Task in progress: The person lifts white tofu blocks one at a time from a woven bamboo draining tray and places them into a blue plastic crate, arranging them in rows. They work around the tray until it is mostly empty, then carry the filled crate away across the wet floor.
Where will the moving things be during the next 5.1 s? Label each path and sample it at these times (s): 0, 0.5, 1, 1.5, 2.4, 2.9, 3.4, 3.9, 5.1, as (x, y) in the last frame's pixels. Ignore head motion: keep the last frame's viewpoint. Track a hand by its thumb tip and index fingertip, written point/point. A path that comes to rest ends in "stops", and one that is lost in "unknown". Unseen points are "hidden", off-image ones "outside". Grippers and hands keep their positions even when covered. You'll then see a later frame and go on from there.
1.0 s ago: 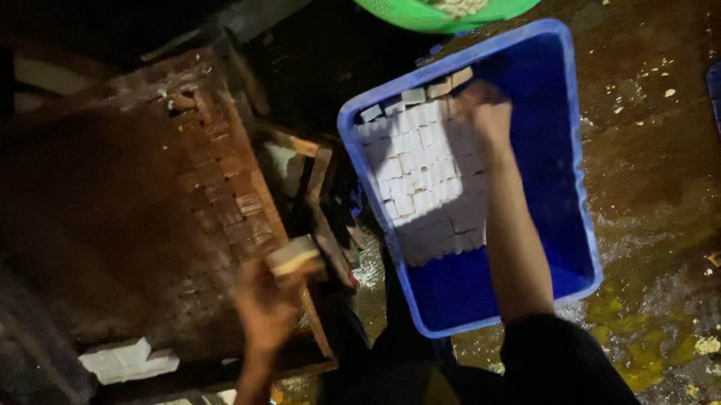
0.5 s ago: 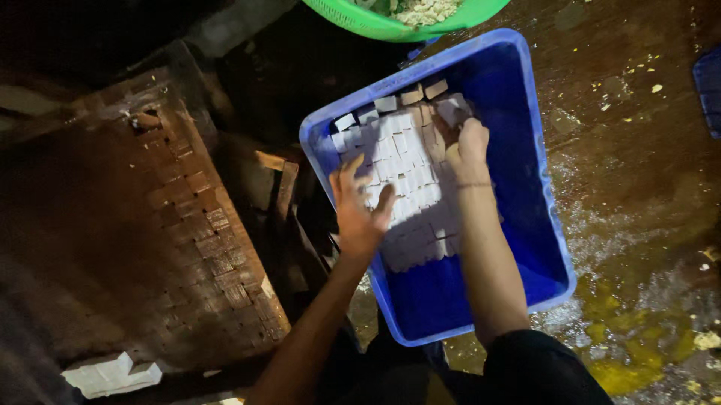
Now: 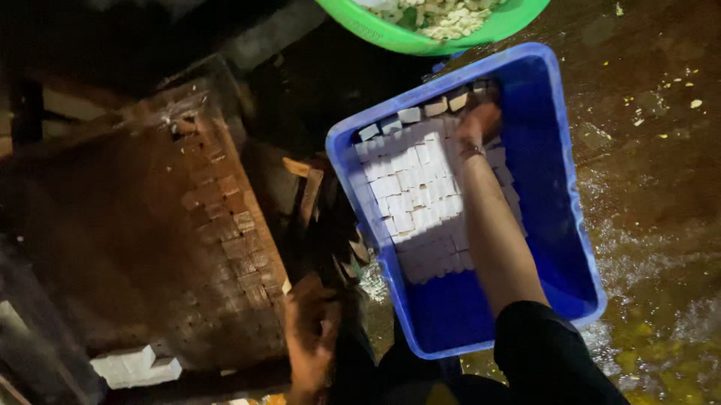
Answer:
stack of white tofu blocks: (124, 362) (124, 362) (124, 362) (124, 362) (164, 375) outside outside outside outside
bunch of white tofu pieces: (151, 375) (151, 375) (151, 375) (151, 375) (151, 375) (146, 362) (168, 349) (159, 355) (126, 333)
left hand: (334, 319)/(310, 285) (283, 404)/(254, 404) outside outside (164, 389)/(165, 363) outside/(172, 404) outside outside outside
right hand: (475, 83)/(471, 83) (353, 150)/(366, 142) (134, 338)/(118, 337) (169, 319)/(152, 315) (150, 369)/(135, 363) (138, 370)/(130, 358) (173, 344)/(153, 350) (167, 354)/(146, 350) (171, 327)/(144, 334)

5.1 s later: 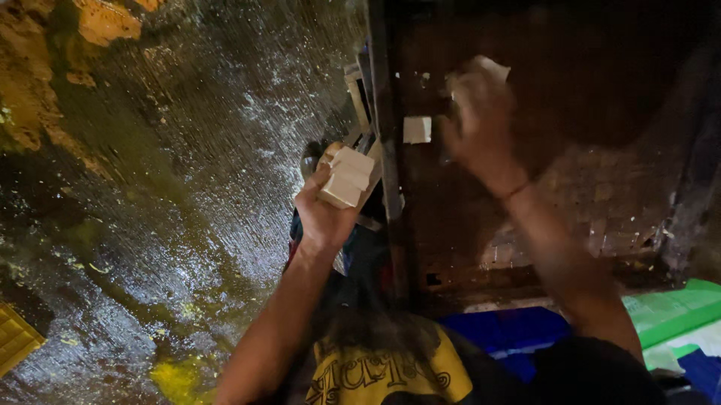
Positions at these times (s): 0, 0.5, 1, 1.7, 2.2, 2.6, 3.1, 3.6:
stack of white tofu blocks: (347, 177) (345, 183) (340, 191) (404, 315) (404, 364) (399, 362) (410, 365) (405, 341)
bunch of white tofu pieces: (471, 84) (478, 91) (476, 92) (438, 389) (399, 327) (405, 328) (423, 358) (423, 358)
left hand: (323, 169)/(338, 148) (322, 174)/(336, 152) (325, 182)/(342, 161) (429, 321)/(441, 314) (426, 377)/(438, 359) (420, 375)/(431, 354) (434, 374)/(438, 359) (469, 367)/(448, 337)
right hand: (440, 118)/(448, 87) (452, 125)/(455, 111) (443, 109)/(452, 79) (434, 381)/(435, 367) (396, 305)/(404, 304) (401, 312)/(406, 299) (426, 345)/(441, 329) (404, 347)/(409, 339)

